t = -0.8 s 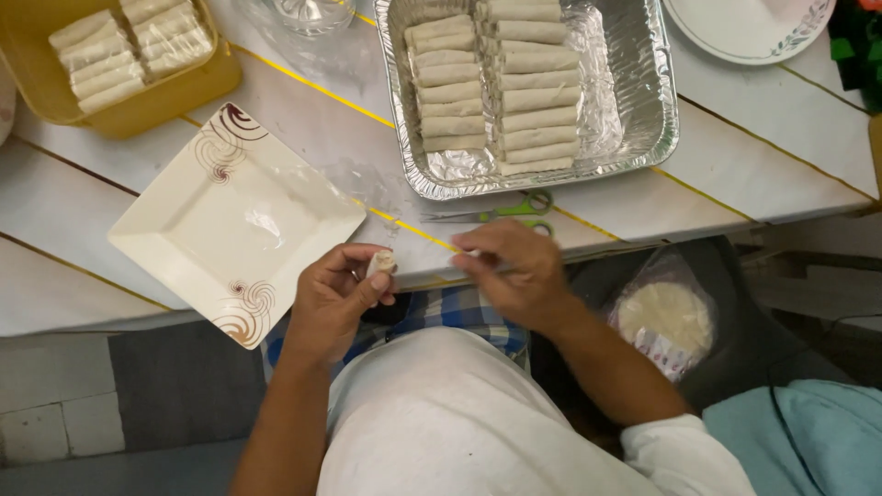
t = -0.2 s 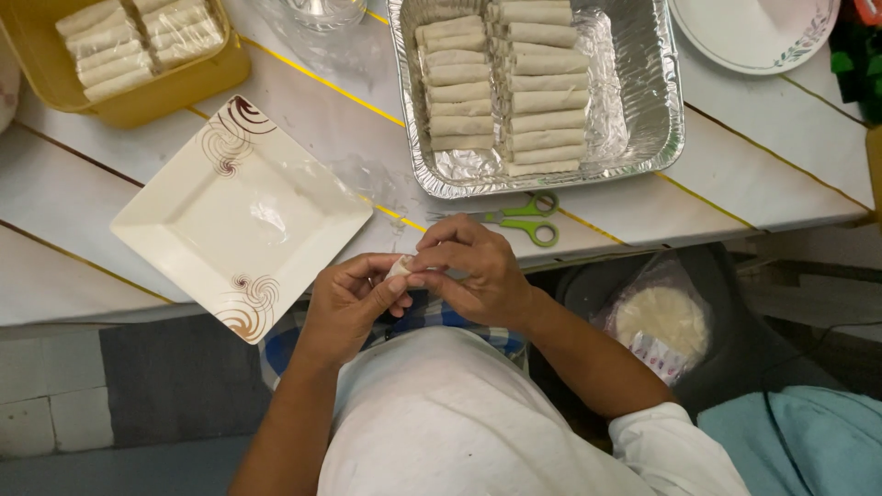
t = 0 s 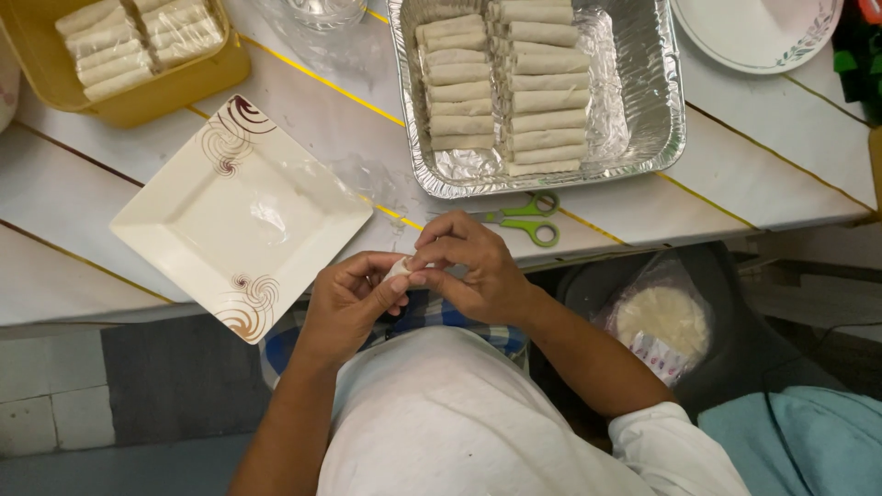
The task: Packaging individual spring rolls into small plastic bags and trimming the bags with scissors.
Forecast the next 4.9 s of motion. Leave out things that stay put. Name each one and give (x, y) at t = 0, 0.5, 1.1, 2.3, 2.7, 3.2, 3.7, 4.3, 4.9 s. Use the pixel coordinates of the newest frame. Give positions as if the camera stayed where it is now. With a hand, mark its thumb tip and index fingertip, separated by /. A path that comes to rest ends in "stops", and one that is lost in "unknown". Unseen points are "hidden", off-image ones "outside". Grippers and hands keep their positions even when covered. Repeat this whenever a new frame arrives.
left hand: (406, 280)/(409, 261) (404, 277)/(400, 256) (413, 273)/(405, 254) (406, 279)/(406, 264) (405, 280)/(410, 267) (400, 278)/(406, 253) (408, 298)/(397, 252) (402, 283)/(410, 278) (411, 291)/(402, 257)
right hand: (411, 274)/(411, 268) (411, 274)/(408, 262) (408, 270)/(411, 260) (413, 275)/(413, 267) (412, 276)/(412, 271) (417, 292)/(409, 241) (414, 287)/(409, 260) (412, 290)/(404, 256) (409, 279)/(407, 248)

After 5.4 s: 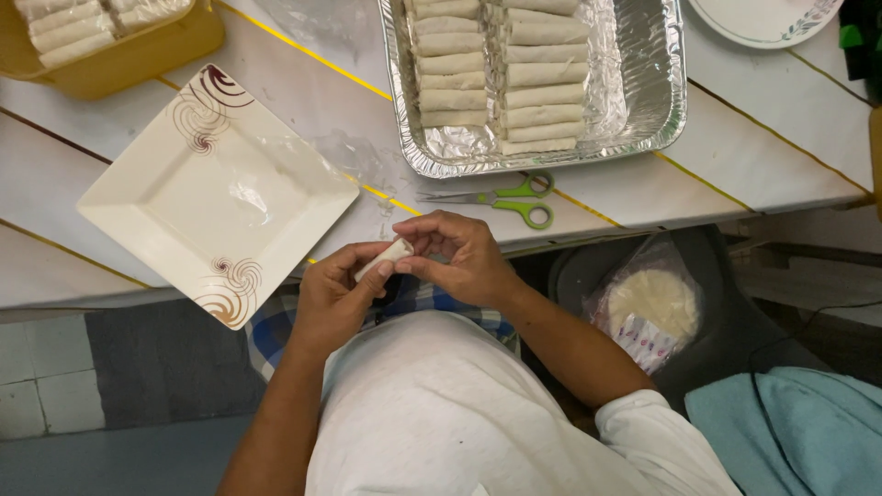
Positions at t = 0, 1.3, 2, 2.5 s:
left hand: (390, 261)/(391, 243) (378, 264)/(392, 256) (380, 269)/(396, 265) (379, 277)/(396, 268)
right hand: (399, 268)/(397, 228) (396, 267)/(399, 243) (398, 266)/(400, 255) (396, 289)/(387, 237)

